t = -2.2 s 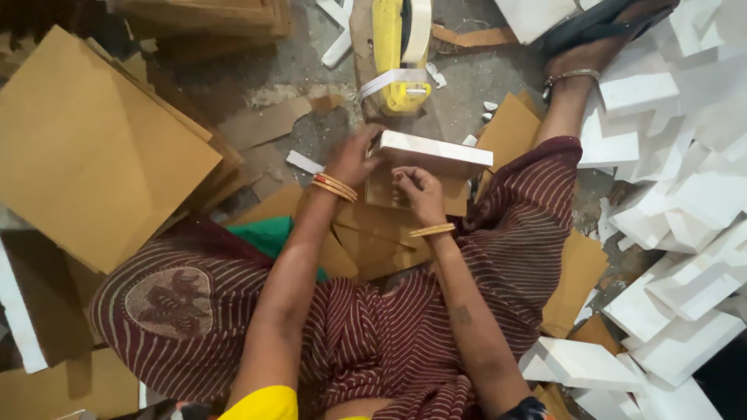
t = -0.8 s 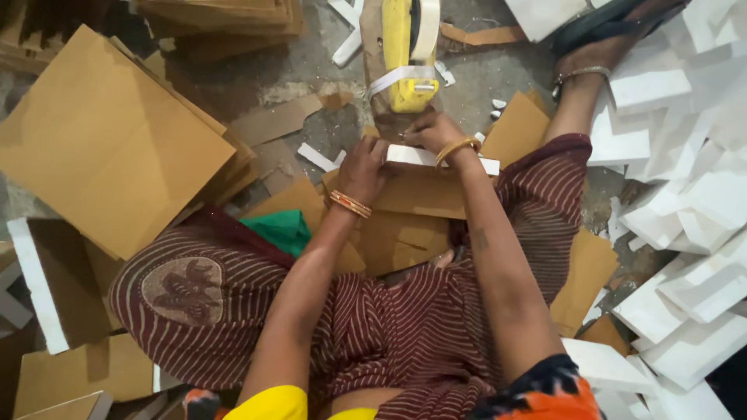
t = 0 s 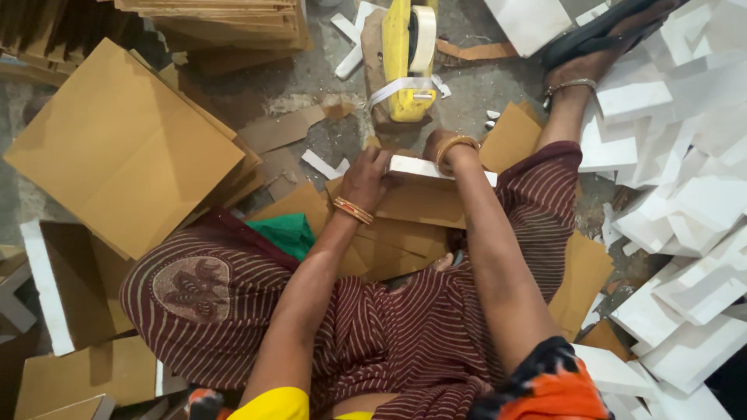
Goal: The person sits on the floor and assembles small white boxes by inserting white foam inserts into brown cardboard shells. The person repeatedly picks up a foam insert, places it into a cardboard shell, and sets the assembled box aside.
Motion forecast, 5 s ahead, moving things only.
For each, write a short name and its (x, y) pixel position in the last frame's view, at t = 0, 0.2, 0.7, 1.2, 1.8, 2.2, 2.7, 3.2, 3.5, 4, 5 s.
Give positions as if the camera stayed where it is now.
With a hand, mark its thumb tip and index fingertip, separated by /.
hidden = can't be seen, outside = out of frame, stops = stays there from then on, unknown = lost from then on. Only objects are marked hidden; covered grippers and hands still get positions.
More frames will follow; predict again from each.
folded cardboard box shell with white edges: (430, 191) (432, 189) (438, 199) (435, 172) (399, 176) (397, 177) (395, 174) (394, 174) (391, 174) (398, 188) (424, 185)
left hand: (393, 179)/(389, 160) (393, 178)/(388, 161) (412, 192)/(420, 149) (421, 170)/(401, 119) (394, 161)/(400, 140) (394, 161)/(399, 143) (391, 158)/(391, 145) (387, 158)/(392, 140) (390, 163)/(397, 138) (395, 180)/(409, 160) (377, 169)/(383, 151)
right hand: (424, 152)/(431, 150) (424, 148)/(433, 142) (436, 197)/(430, 170) (456, 188)/(476, 172) (456, 194)/(454, 177) (429, 87)/(425, 88) (428, 172)/(423, 169) (439, 159)/(445, 147) (429, 129)/(422, 128) (434, 167)/(424, 160) (473, 139)/(467, 117)

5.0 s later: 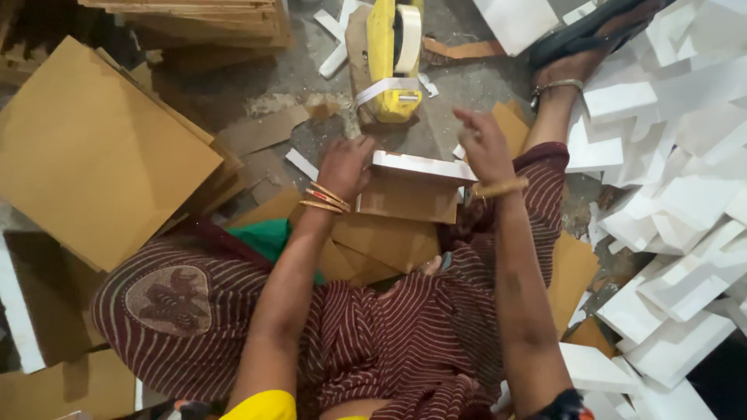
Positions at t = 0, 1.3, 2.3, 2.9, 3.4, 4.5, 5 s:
folded cardboard box shell with white edges: (414, 186) (422, 183) (423, 197) (422, 166) (500, 170) hidden hidden
left hand: (366, 170)/(372, 152) (384, 173)/(383, 140) (380, 180)/(376, 158) (402, 174)/(385, 134) (418, 239)/(411, 216) (334, 219)/(333, 213) (250, 202)/(241, 177)
right hand: (462, 138)/(456, 116) (422, 149)/(425, 153) (423, 162)/(430, 162) (448, 175)/(455, 147) (519, 182)/(512, 172) outside (296, 250)/(280, 242)

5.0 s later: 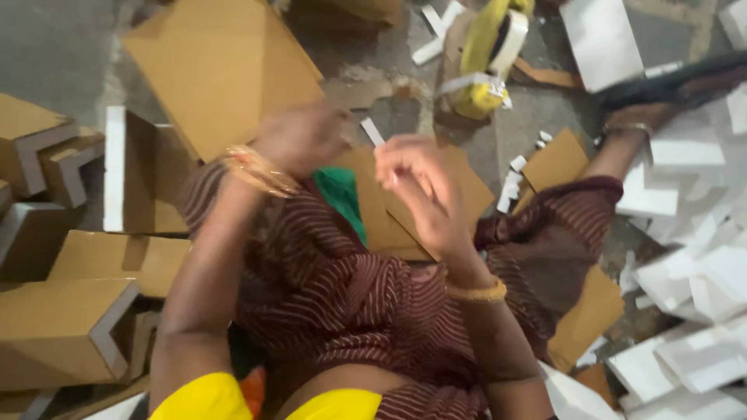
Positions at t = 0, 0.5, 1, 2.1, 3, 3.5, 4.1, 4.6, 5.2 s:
thick stack of brown cardboard sheets: (222, 68) (224, 48) (230, 49) (480, 196) (473, 194) (494, 196) (580, 228) (588, 228) (578, 230)
small bunch of brown cardboard sheets: (426, 204) (426, 204) (426, 204) (426, 204) (426, 204) (426, 204) (470, 196) (479, 198) (475, 209)
left hand: (338, 145)/(336, 122) (190, 66)/(138, 47) (192, 65)/(154, 46) (429, 189)/(441, 146) (441, 196)/(429, 174) (414, 181)/(410, 153) (421, 198)/(417, 156) (431, 196)/(430, 164) (423, 187)/(428, 154)
right hand: (396, 178)/(384, 168) (300, 40)/(314, 24) (286, 59)/(295, 42) (478, 234)/(497, 214) (499, 219)/(494, 212) (521, 232)/(516, 225) (598, 291)/(587, 281) (600, 292)/(592, 277) (593, 293)/(584, 279)

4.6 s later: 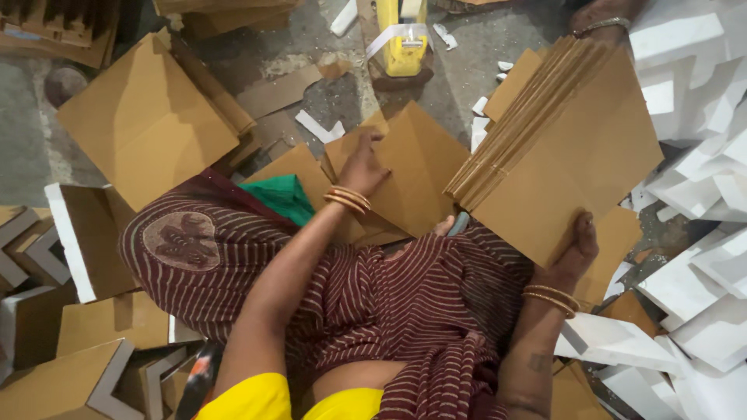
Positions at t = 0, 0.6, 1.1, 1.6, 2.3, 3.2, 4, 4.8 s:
thick stack of brown cardboard sheets: (560, 152) (553, 157) (557, 158) (600, 154) (566, 164) (447, 177) (398, 128) (410, 159)
small bunch of brown cardboard sheets: (403, 169) (399, 183) (407, 186) (425, 137) (419, 130) (406, 103) hidden hidden
left hand: (388, 169)/(376, 137) (375, 163)/(370, 126) (397, 180)/(391, 147) (399, 141)/(401, 87) (411, 130)/(424, 100) (389, 104)/(397, 90) (355, 105)/(341, 63) (345, 252)/(351, 241)
right hand: (589, 220)/(579, 205) (584, 222)/(573, 209) (582, 221)/(572, 213) (604, 233)/(591, 212) (589, 233)/(579, 210) (487, 200)/(488, 187) (433, 142)/(452, 126) (477, 182)/(479, 172)

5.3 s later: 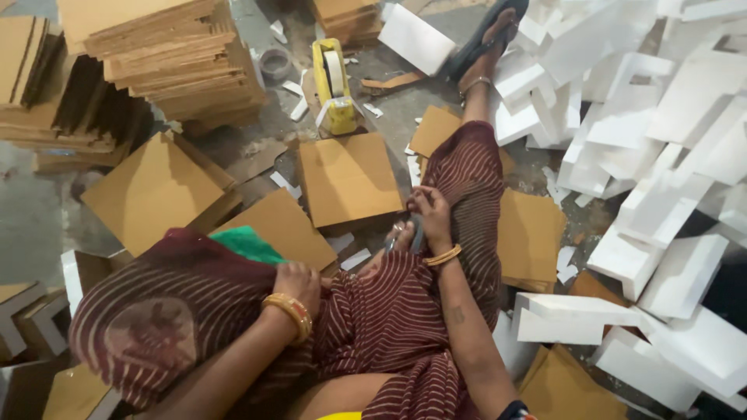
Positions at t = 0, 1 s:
left hand: (313, 286)/(307, 271) (189, 249)/(159, 222)
right hand: (417, 194)/(412, 190) (389, 203)/(393, 203)

